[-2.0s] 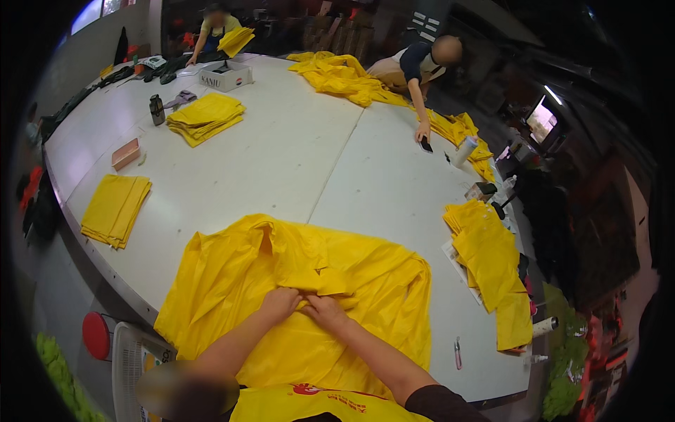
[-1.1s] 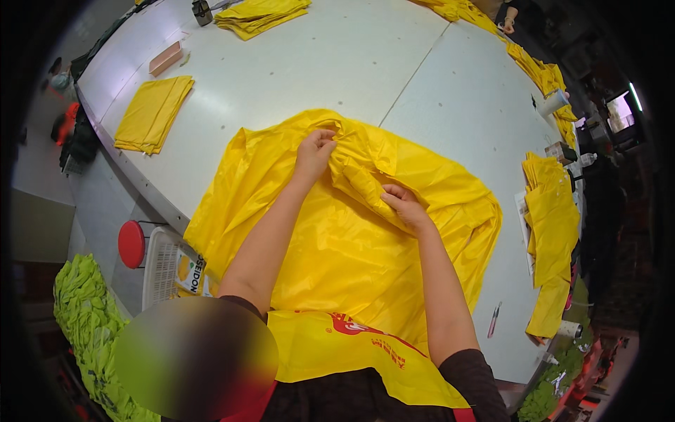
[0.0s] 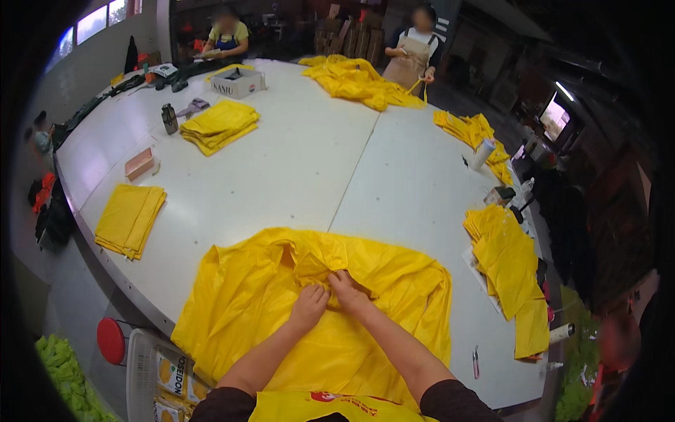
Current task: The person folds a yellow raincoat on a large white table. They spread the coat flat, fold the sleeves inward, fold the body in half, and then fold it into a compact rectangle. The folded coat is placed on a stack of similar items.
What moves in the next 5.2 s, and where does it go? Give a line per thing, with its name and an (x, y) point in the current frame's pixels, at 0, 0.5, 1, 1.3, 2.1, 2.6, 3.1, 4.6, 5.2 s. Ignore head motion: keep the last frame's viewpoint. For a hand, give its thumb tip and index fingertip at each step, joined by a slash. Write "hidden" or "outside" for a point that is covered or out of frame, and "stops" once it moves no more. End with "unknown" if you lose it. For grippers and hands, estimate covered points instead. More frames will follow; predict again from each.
yellow raincoat: (316, 316) (311, 310) (314, 313) (314, 314) (304, 324) (303, 320) (331, 322) (319, 334) (328, 334)
left hand: (324, 302)/(329, 292) (324, 307)/(328, 301) (324, 308)/(326, 304) (326, 300)/(329, 295) (336, 294)/(334, 293) (371, 320)/(371, 313) (355, 313)/(353, 311) (363, 311)/(359, 308) (359, 296)/(353, 296)
right hand: (337, 288)/(333, 282) (318, 282)/(315, 277) (312, 288)/(314, 286) (321, 286)/(320, 281) (371, 299)/(372, 300) (366, 302)/(368, 301) (363, 307)/(367, 308) (374, 303)/(374, 301) (378, 306)/(377, 293)

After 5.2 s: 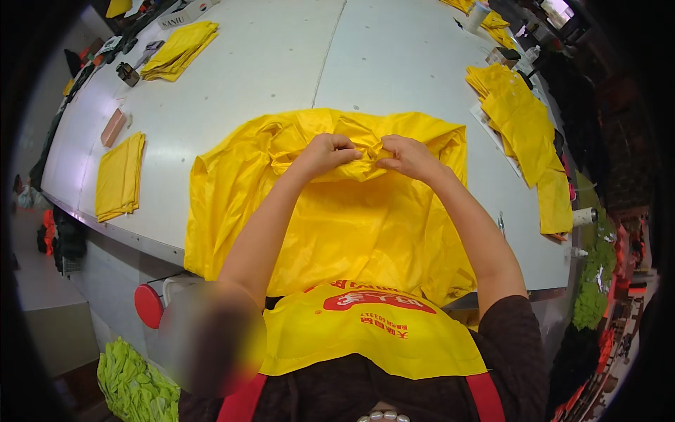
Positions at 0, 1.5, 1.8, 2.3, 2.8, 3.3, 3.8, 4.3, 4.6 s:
yellow raincoat: (335, 206) (323, 204) (328, 211) (326, 220) (326, 212) (325, 225) (329, 221) (338, 217) (341, 210)
left hand: (359, 154)/(353, 156) (376, 197)/(362, 189) (361, 226)/(351, 226) (352, 209)/(337, 210) (365, 200)/(361, 187) (355, 191)/(346, 179) (362, 155)/(351, 175) (368, 116)/(355, 135) (366, 141)/(365, 132)
right hand: (384, 164)/(380, 150) (402, 205)/(393, 191) (396, 199)/(387, 182) (374, 209)/(377, 207) (377, 186)/(378, 182) (369, 164)/(358, 155) (374, 170)/(373, 159) (367, 152)/(367, 149) (379, 137)/(382, 135)

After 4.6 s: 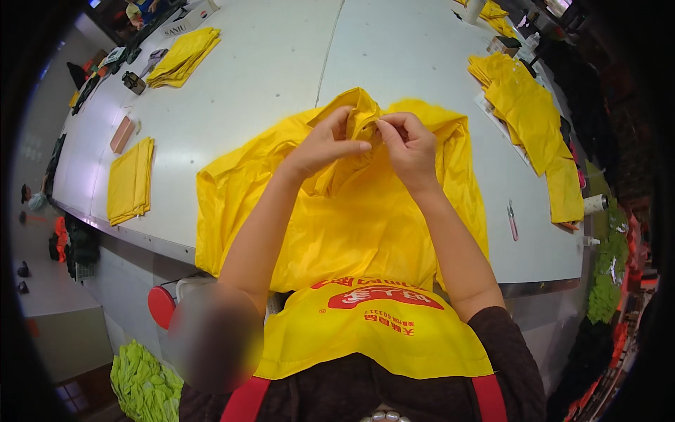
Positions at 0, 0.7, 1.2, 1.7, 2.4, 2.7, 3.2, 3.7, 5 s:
yellow raincoat: (346, 200) (351, 188) (360, 188) (366, 174) (352, 193) (357, 195) (354, 171) (339, 175) (344, 131)
left hand: (367, 131)/(367, 123) (377, 95)/(377, 102) (384, 78)/(378, 85) (342, 27)/(345, 29) (267, 196)/(260, 174) (256, 190)/(251, 185) (244, 164)/(231, 152) (257, 249)/(217, 252) (344, 176)/(332, 159)
right hand: (380, 127)/(383, 124) (390, 113)/(395, 109) (382, 117)/(384, 114) (334, 179)/(331, 176) (434, 215)/(432, 184) (409, 212)/(406, 203) (498, 178)/(505, 163) (507, 194)/(521, 183) (492, 275)/(499, 259)

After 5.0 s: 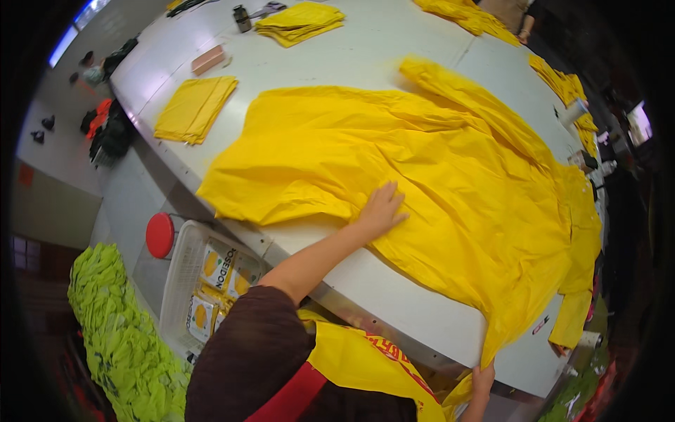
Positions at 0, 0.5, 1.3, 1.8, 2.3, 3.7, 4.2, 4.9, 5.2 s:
yellow raincoat: (422, 174) (393, 177) (379, 145) (408, 214) (424, 220) (406, 209) (440, 254) (439, 245) (424, 233)
left hand: (405, 216)/(401, 195) (217, 178)/(215, 180) (146, 71)/(156, 68) (193, 171)/(191, 170) (197, 183)/(203, 185) (268, 221)/(257, 198) (380, 294)/(396, 272) (432, 360)/(458, 346) (345, 272)/(356, 250)
right hand: (478, 363)/(491, 352) (490, 345)/(512, 332) (515, 357)/(525, 340) (465, 369)/(487, 350) (552, 300)/(555, 307) (450, 314)/(471, 297) (435, 373)/(419, 372) (457, 357)/(472, 345) (456, 344)/(470, 331)

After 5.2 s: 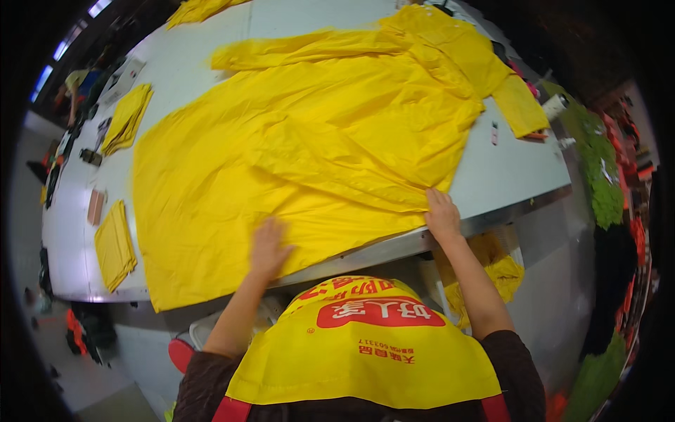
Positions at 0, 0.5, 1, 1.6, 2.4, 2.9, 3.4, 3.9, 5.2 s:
yellow raincoat: (311, 164) (297, 167) (312, 149) (277, 158) (254, 168) (255, 174) (264, 169) (266, 182) (239, 209)
left hand: (293, 247)/(284, 224) (251, 152)/(235, 154) (235, 261)/(243, 271) (216, 250)/(223, 240) (226, 226)/(226, 217) (256, 241)/(241, 232) (302, 279)/(292, 265) (217, 313)/(226, 316) (157, 336)/(144, 333)
right hand: (433, 211)/(431, 190) (429, 212)/(420, 189) (457, 158)/(453, 147) (441, 127)/(443, 119) (398, 219)/(386, 197) (383, 244)/(369, 222) (396, 263)/(380, 248) (432, 245)/(412, 227) (460, 189)/(445, 187)

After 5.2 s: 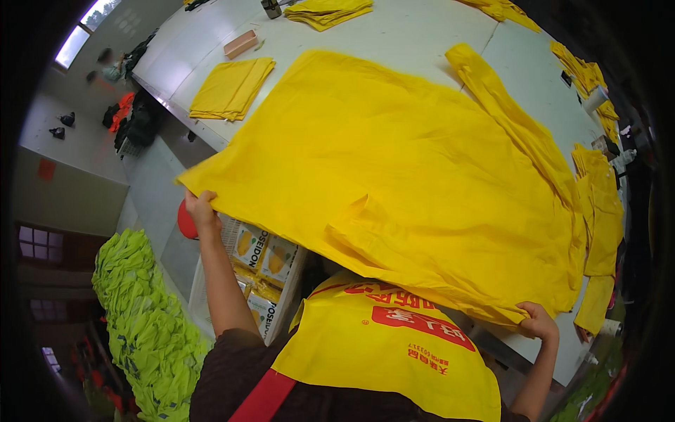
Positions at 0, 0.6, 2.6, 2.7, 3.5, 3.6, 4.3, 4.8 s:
yellow raincoat: (401, 185) (431, 171) (418, 111) (416, 111) (426, 153) (433, 160) (463, 183) (467, 191)
left hand: (210, 191)/(200, 177) (314, 126)/(300, 117) (191, 86)/(207, 70) (183, 91)/(201, 72) (352, 112)/(347, 95) (347, 117)/(341, 98) (491, 177)/(498, 162) (521, 202)/(529, 179)
right hand: (523, 324)/(516, 311) (527, 243)/(534, 234) (550, 180)/(549, 173) (551, 182)/(550, 175) (478, 182)/(490, 161) (474, 183)/(487, 164) (527, 125)/(528, 113) (597, 150)/(594, 144)

